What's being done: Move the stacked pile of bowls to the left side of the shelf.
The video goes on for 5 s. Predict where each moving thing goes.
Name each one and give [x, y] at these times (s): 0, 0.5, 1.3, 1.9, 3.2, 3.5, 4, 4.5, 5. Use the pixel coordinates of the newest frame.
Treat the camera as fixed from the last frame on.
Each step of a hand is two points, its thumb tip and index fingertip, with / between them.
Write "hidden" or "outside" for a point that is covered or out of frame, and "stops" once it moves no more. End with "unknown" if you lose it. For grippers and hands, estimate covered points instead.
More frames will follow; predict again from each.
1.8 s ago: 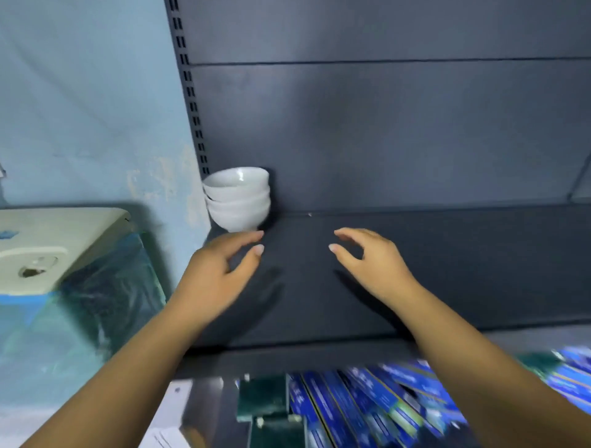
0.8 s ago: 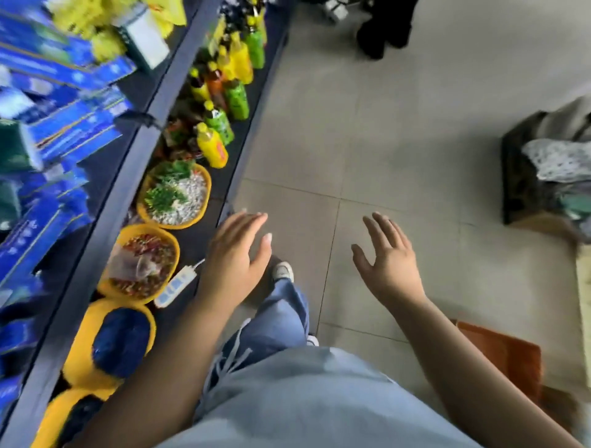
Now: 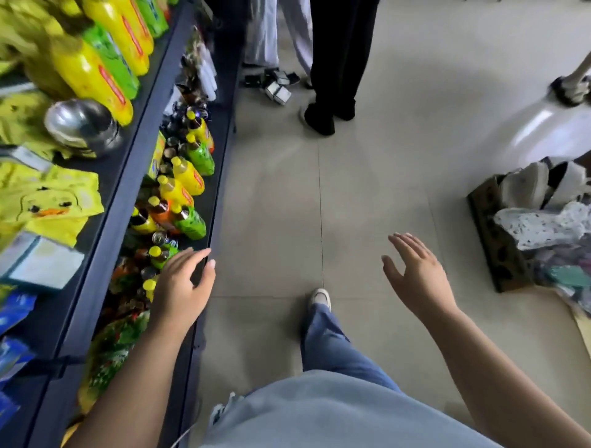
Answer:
left hand: [211, 263]/[208, 253] [221, 109]/[216, 120] outside outside outside outside outside outside outside
right hand: [385, 259]/[391, 237] [337, 125]/[337, 114] outside outside outside outside outside outside outside

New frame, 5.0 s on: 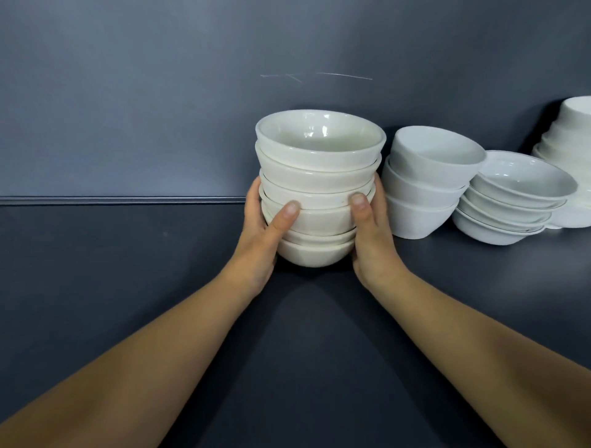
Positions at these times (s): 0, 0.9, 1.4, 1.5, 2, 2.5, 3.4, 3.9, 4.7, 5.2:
tall stack of six cream bowls: [318, 188] hidden hidden hidden hidden hidden outside outside outside outside

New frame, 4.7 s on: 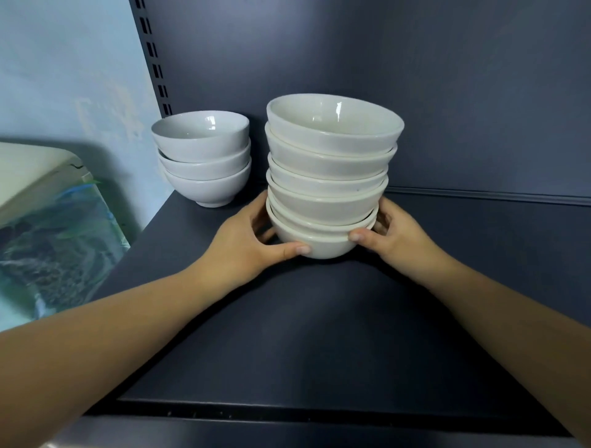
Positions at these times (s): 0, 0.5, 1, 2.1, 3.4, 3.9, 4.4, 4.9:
tall stack of six cream bowls: [329, 176] [305, 147] [299, 140] [211, 294] hidden hidden hidden hidden
left hand: [308, 248]/[293, 186] [289, 205]/[283, 175] [283, 198]/[279, 170] outside unknown
right hand: [350, 237]/[346, 194] [311, 200]/[321, 165] [311, 190]/[316, 160] outside unknown

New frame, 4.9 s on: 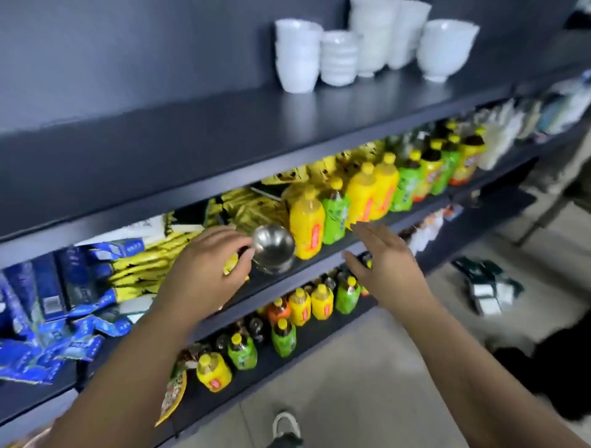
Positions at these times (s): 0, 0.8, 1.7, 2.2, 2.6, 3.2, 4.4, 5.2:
stack of three deep white cup-like bowls: [297, 55] [297, 55] [300, 50] [306, 54] [307, 63] [306, 63] [241, 103] hidden
left hand: [252, 250]/[252, 247] [302, 90]/[296, 101] [298, 51]/[282, 51] [310, 53]/[281, 58] [323, 67]/[280, 53] [318, 67]/[287, 54] [289, 81]/[175, 106] unknown
right hand: [343, 249]/[353, 234] [330, 103]/[335, 90] [311, 59]/[305, 50] [323, 59]/[322, 57] [326, 49]/[313, 46] [315, 46]/[301, 41] [276, 78]/[216, 76] unknown

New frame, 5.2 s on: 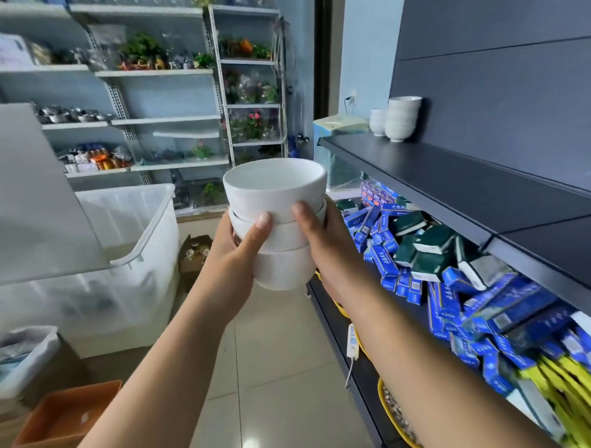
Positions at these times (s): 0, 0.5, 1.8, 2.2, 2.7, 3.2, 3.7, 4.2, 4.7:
stack of three deep white cup-like bowls: [277, 224] [331, 163] [393, 147] [400, 152] [408, 155] [441, 153] [450, 148] stops
left hand: [275, 213]/[271, 196] [334, 136]/[327, 138] [360, 116]/[374, 123] [367, 119]/[382, 125] [364, 144]/[378, 134] [393, 142]/[399, 141] [409, 139]/[412, 140] [411, 138]/[414, 139] [401, 137]/[405, 139]
right hand: [289, 207]/[291, 196] [338, 135]/[340, 134] [366, 120]/[381, 118] [370, 122]/[389, 121] [367, 139]/[385, 131] [398, 140]/[410, 134] [413, 136]/[425, 129] [415, 135]/[425, 127] [412, 137]/[428, 136]

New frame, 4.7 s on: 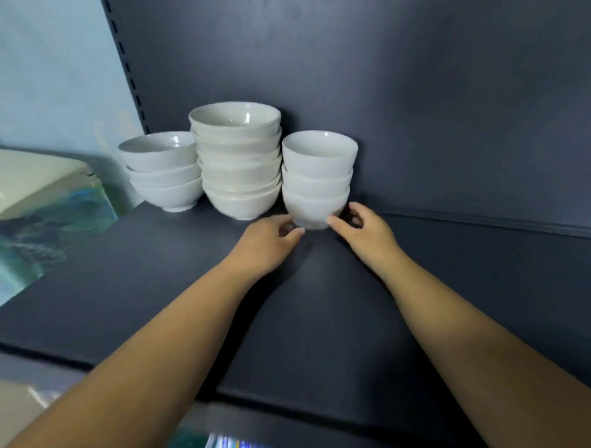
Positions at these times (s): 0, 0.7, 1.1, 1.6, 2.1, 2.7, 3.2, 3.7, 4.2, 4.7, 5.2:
left hand: [301, 225]/[301, 221] outside unknown

